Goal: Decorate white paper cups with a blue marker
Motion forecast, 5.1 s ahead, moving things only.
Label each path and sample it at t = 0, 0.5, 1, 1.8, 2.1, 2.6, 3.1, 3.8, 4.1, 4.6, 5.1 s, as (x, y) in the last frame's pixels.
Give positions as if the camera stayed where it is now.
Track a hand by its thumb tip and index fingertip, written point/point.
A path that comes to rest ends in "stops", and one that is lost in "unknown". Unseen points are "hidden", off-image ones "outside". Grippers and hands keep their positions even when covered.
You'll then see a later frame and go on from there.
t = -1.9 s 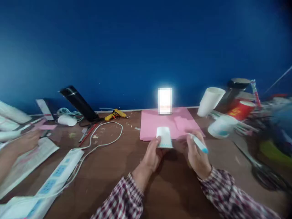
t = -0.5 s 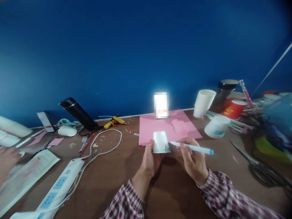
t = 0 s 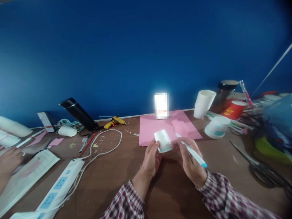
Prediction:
white marker with blue end: (193, 154) (191, 151) (188, 151) (189, 151) (189, 150) (188, 150) (188, 150) (187, 150) (187, 149) (188, 149) (189, 147)
right hand: (181, 144)/(177, 141) (180, 143)/(177, 138) (178, 146)/(173, 140) (175, 148)/(174, 147) (175, 147)/(174, 147) (175, 147)/(174, 147) (175, 148)/(174, 148) (175, 147)/(174, 148) (175, 147)/(174, 147) (176, 145)/(175, 147) (177, 144)/(176, 146)

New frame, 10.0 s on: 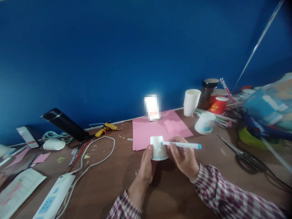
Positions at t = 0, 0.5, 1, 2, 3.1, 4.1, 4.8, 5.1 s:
white marker with blue end: (182, 145) (181, 145) (181, 145) (182, 145) (183, 148) (181, 152) stops
left hand: (152, 145)/(158, 144) (151, 144)/(157, 143) (150, 143)/(158, 143) (146, 141)/(157, 141) (149, 143)/(158, 143) (151, 144)/(157, 144) stops
right hand: (170, 143)/(169, 144) (170, 143)/(170, 144) (169, 144)/(169, 145) (171, 143)/(169, 144) (170, 145)/(169, 144) (166, 150)/(165, 149) stops

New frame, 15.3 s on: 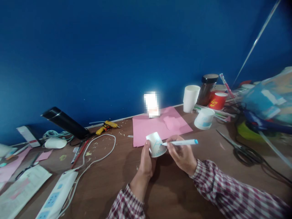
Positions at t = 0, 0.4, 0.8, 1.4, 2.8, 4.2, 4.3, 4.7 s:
white marker with blue end: (180, 143) (182, 144) (182, 144) (180, 148) (178, 151) (179, 148) (179, 146) (179, 149)

